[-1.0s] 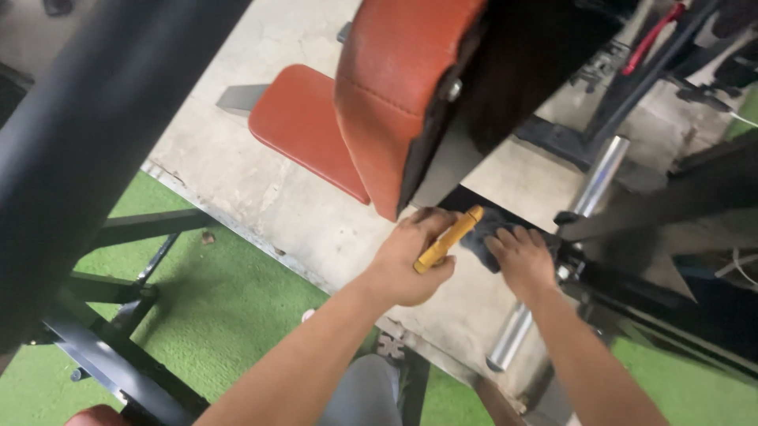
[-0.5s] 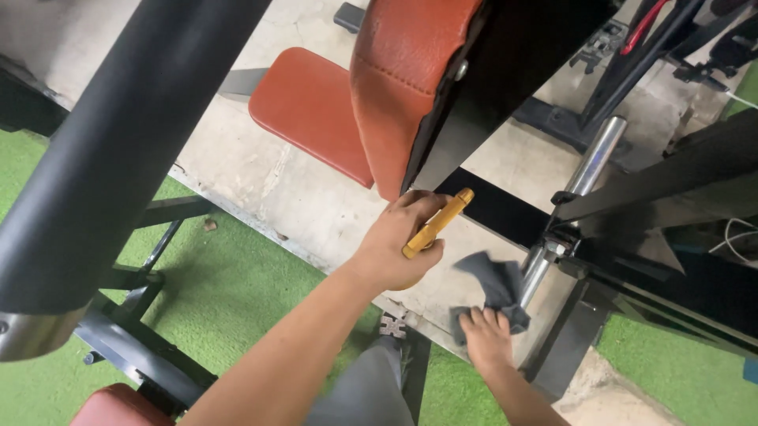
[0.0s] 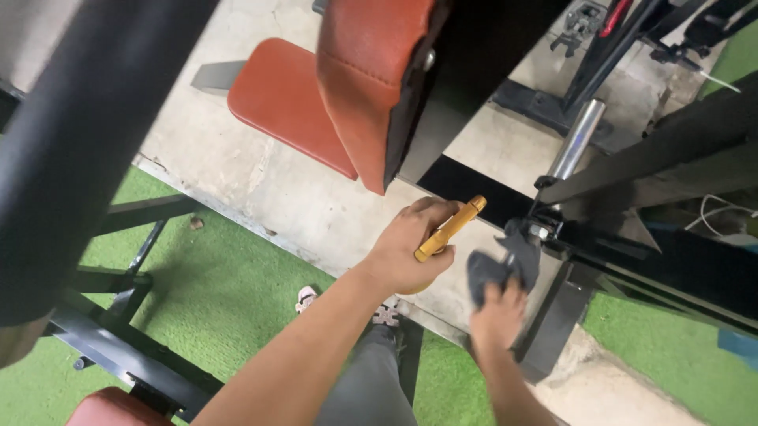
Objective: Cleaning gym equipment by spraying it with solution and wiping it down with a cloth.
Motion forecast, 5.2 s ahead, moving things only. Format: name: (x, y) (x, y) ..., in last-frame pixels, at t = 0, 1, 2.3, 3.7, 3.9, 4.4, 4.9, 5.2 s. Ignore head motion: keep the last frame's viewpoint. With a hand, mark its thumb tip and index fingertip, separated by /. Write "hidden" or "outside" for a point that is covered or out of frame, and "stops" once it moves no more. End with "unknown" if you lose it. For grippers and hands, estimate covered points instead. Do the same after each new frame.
amber spray bottle with gold nozzle: (435, 247) (427, 259) (469, 269) (492, 267) (495, 268) (504, 268) (538, 275) (569, 288)
dark gray cloth: (502, 267) (500, 325) (739, 265) (621, 266) outside (710, 249) (688, 239) (683, 206)
left hand: (449, 251)/(460, 213) (437, 260)/(454, 224) (483, 271)/(499, 232) (506, 268)/(519, 235) (506, 268)/(523, 234) (518, 272)/(536, 237) (543, 286)/(560, 251) (593, 295)/(599, 241)
right hand: (481, 306)/(493, 281) (521, 308)/(519, 307) (702, 271)/outside (645, 273)/(652, 266) outside (668, 286)/(690, 270) (696, 232)/(707, 225) (656, 219)/(676, 209)

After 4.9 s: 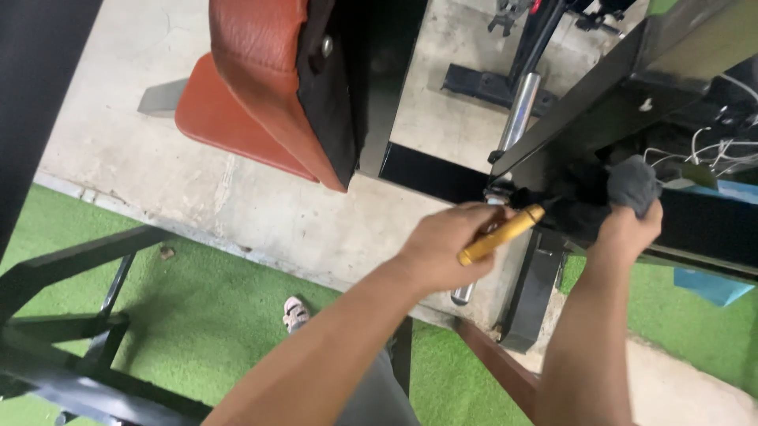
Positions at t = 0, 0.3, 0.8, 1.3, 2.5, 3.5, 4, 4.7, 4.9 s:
amber spray bottle with gold nozzle: (486, 247) (513, 255) (520, 239) (561, 294) outside outside outside outside outside
dark gray cloth: (622, 192) (611, 163) (647, 162) outside (211, 248) outside outside outside outside
left hand: (491, 257)/(503, 221) (534, 259)/(535, 207) (544, 243)/(551, 198) (612, 324)/(645, 193) outside outside outside outside outside
right hand: (627, 184)/(636, 176) (590, 178)/(606, 166) (605, 170)/(630, 160) outside (218, 231)/(217, 202) outside outside outside outside

